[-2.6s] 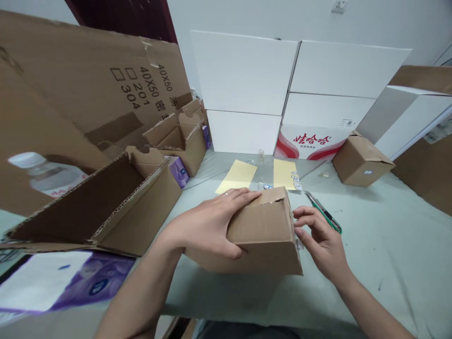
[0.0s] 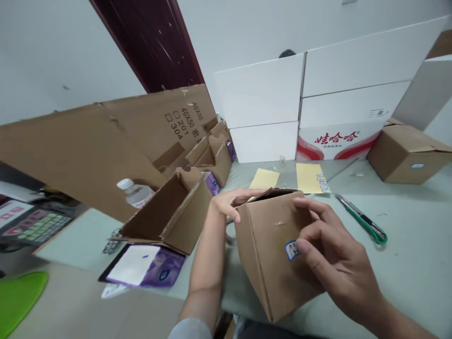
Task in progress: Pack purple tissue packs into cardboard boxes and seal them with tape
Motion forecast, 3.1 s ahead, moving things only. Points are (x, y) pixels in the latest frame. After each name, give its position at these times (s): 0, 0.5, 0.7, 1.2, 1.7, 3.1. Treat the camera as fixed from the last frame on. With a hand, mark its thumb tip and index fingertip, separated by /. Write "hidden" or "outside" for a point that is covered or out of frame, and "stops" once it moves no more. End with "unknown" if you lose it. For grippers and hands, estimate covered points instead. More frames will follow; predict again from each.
closed brown cardboard box: (277, 250) (278, 273) (280, 275) (278, 276) (279, 275) outside
blue-edged label with writing: (292, 249) (293, 269) (285, 270) (276, 277) (279, 275) hidden
right hand: (296, 238)/(296, 251) (303, 261)/(298, 273) (296, 267)/(292, 276) (287, 265)/(309, 220) (292, 262)/(314, 217) outside

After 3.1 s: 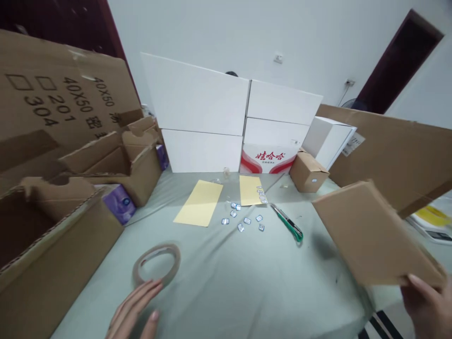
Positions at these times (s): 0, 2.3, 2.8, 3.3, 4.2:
brown cardboard box with notched flaps: (49, 250) outside (254, 232) (282, 272) (282, 272)
right hand: (403, 278)/(416, 252) (32, 270)/outside (286, 277)/(256, 260) (353, 289)/(329, 187) outside/(297, 332)

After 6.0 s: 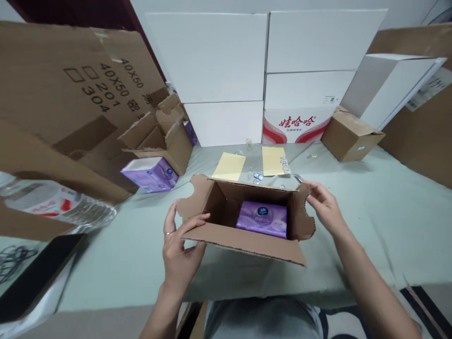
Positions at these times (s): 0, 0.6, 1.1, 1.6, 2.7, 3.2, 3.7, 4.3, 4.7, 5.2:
brown cardboard box with notched flaps: (246, 218) (229, 207) (239, 207) (258, 217) (253, 205) (263, 206) (267, 207) (266, 209) (264, 209) (240, 210)
roll of clear tape: (192, 219) (192, 219) (192, 219) (192, 219) (192, 219) (199, 218) (196, 210) (229, 181) (238, 183) (237, 185)
left hand: (203, 228)/(204, 223) (199, 225)/(195, 222) (203, 227)/(202, 223) (206, 240)/(206, 239) (218, 209)/(199, 189) (200, 225)/(206, 203) (197, 219)/(200, 216) (227, 188)/(235, 170) (247, 195)/(244, 170) (230, 190)/(240, 176)
right hand: (305, 191)/(302, 184) (287, 206)/(284, 199) (290, 180)/(291, 178) (292, 179)/(284, 173) (282, 166)/(271, 178) (288, 196)/(280, 186) (291, 196)/(283, 187) (285, 196)/(276, 187) (284, 193)/(276, 185) (247, 205)/(242, 206)

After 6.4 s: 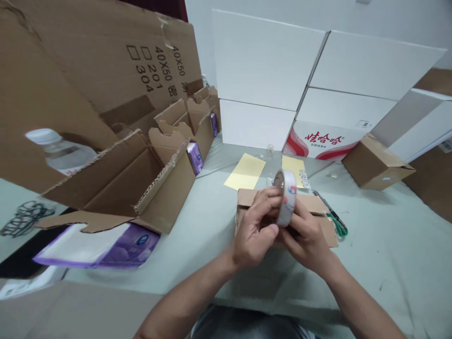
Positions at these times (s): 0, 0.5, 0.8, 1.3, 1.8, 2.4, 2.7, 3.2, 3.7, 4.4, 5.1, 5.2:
roll of clear tape: (285, 197) (280, 203) (279, 207) (284, 207) (284, 218) (291, 235) (294, 238) (291, 238) (289, 237) (289, 241) (286, 243) (285, 245)
left hand: (286, 223)/(296, 202) (289, 230)/(301, 207) (282, 221)/(300, 221) (292, 226)/(300, 238) (290, 250)/(298, 252) (289, 243)/(287, 258) (291, 267)/(314, 249) (290, 254)/(295, 265) (293, 270)/(321, 231) (266, 269)/(283, 265) (278, 251)/(277, 261) (280, 250)/(278, 263)
right hand: (277, 223)/(267, 222) (280, 234)/(288, 249) (284, 231)/(275, 240) (287, 236)/(279, 245) (297, 231)/(286, 232) (304, 220)/(294, 204) (299, 219)/(290, 202) (297, 217)/(287, 204) (295, 214)/(286, 208) (296, 220)/(289, 209) (304, 227)/(295, 209) (303, 229)/(294, 210)

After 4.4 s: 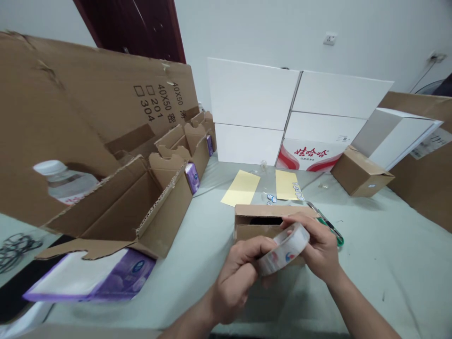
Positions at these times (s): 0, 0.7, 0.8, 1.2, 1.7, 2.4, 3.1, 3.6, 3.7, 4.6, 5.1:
roll of clear tape: (282, 250) (279, 252) (279, 253) (285, 260) (288, 254) (287, 256) (289, 276) (294, 251) (292, 255) (292, 257) (289, 258)
left hand: (263, 279)/(278, 273) (273, 260)/(274, 271) (274, 259)/(274, 273) (273, 286)/(281, 291) (284, 265)/(292, 282) (279, 264)/(308, 274) (329, 310)/(286, 274) (302, 258)/(291, 268) (295, 261)/(292, 265) (276, 269)/(293, 273) (277, 259)/(288, 273)
right hand: (289, 229)/(282, 220) (296, 236)/(284, 219) (295, 237)/(284, 220) (298, 238)/(288, 221) (286, 229)/(280, 224) (286, 230)/(279, 224) (289, 232)/(279, 226) (301, 244)/(287, 230) (301, 244)/(286, 231) (301, 251)/(282, 238) (300, 254)/(281, 238)

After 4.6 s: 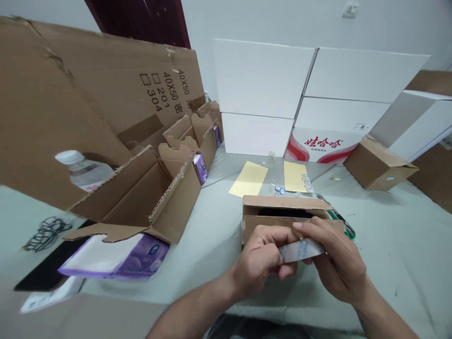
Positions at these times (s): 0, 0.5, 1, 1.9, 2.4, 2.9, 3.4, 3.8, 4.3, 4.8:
roll of clear tape: (302, 250) (299, 250) (298, 256) (304, 232) (287, 227) (295, 219) (289, 208) (271, 208) (278, 208) (279, 210)
left hand: (285, 260)/(302, 265) (286, 251)/(298, 265) (282, 261)/(285, 266) (298, 261)/(314, 241) (294, 258)/(317, 231) (282, 240)/(282, 235) (278, 224)/(280, 223) (273, 214)/(269, 192) (270, 216)/(286, 192) (277, 208)/(282, 191)
right hand: (311, 243)/(292, 230) (310, 246)/(291, 230) (308, 252)/(290, 234) (322, 226)/(320, 201) (318, 234)/(310, 232) (319, 203)/(318, 211) (299, 196)/(302, 204) (298, 203)/(302, 208) (299, 202)/(302, 210) (296, 210)/(300, 217)

